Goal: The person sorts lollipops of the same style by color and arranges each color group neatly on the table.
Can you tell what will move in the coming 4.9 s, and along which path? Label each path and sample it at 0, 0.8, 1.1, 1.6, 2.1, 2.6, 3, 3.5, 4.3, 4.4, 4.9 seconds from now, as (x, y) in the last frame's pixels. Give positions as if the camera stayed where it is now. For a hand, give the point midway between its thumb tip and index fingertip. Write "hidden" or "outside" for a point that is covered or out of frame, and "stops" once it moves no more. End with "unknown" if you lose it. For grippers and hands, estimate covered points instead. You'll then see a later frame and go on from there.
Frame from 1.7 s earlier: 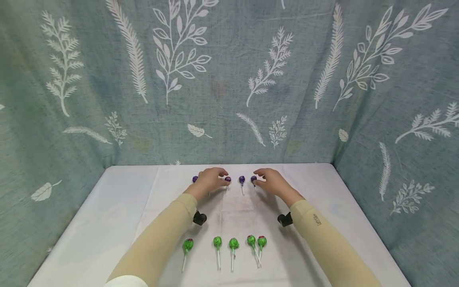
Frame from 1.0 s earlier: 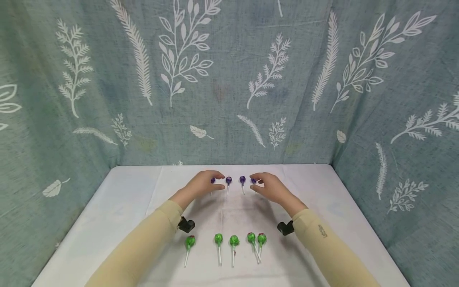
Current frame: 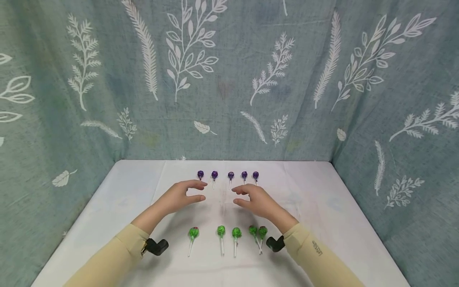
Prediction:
green lollipop: (194, 234) (194, 234) (194, 234) (194, 233) (195, 233) (195, 222) (195, 203) (197, 193) stops
left hand: (198, 191) (187, 214) (188, 220) (189, 228) (190, 230) (189, 218) (190, 200) (192, 189) stops
right hand: (224, 195) (213, 219) (212, 223) (210, 228) stops

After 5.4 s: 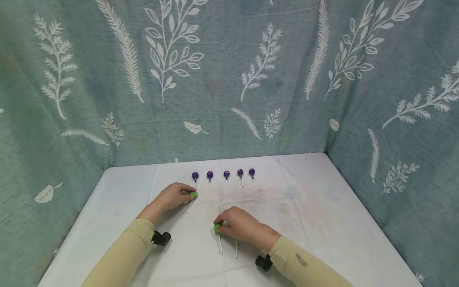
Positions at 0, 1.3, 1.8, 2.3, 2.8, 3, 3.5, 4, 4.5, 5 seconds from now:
green lollipop: (217, 229) (207, 199) (207, 193) (205, 195) (205, 195) (205, 195) (215, 199) stops
left hand: (188, 193) (186, 194) (186, 194) (186, 194) (186, 194) (185, 193) (188, 191) (200, 196) (212, 204) (219, 212)
right hand: (207, 228) (201, 197) (200, 192) (198, 194) (198, 194) (198, 193) (202, 191) (215, 194) (227, 204) (240, 212)

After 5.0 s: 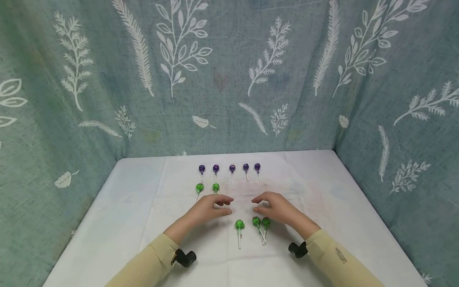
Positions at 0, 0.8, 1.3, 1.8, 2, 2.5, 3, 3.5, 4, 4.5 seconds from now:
green lollipop: (240, 226) (241, 225) (242, 226) (240, 214) (239, 207) (235, 191) (232, 185) stops
left hand: (224, 204) (234, 221) (236, 223) (233, 211) (232, 203) (228, 188) (225, 182) stops
right hand: (244, 205) (247, 216) stops

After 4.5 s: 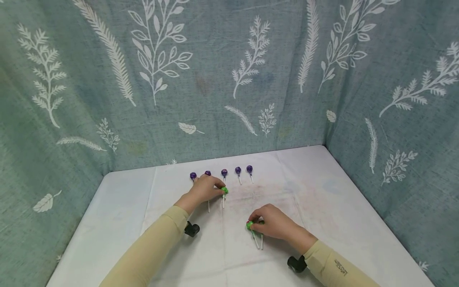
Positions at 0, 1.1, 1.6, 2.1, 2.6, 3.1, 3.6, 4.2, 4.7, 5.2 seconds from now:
green lollipop: (250, 227) (240, 197) (242, 189) stops
green lollipop: (262, 237) (262, 237) (262, 237) (262, 237) (262, 237) (262, 237) (262, 237) (262, 237) (261, 226) (263, 223)
right hand: (240, 224) (230, 196) (232, 187) (234, 188) (234, 188) (238, 188) (244, 205) (250, 219) (250, 224) (252, 220)

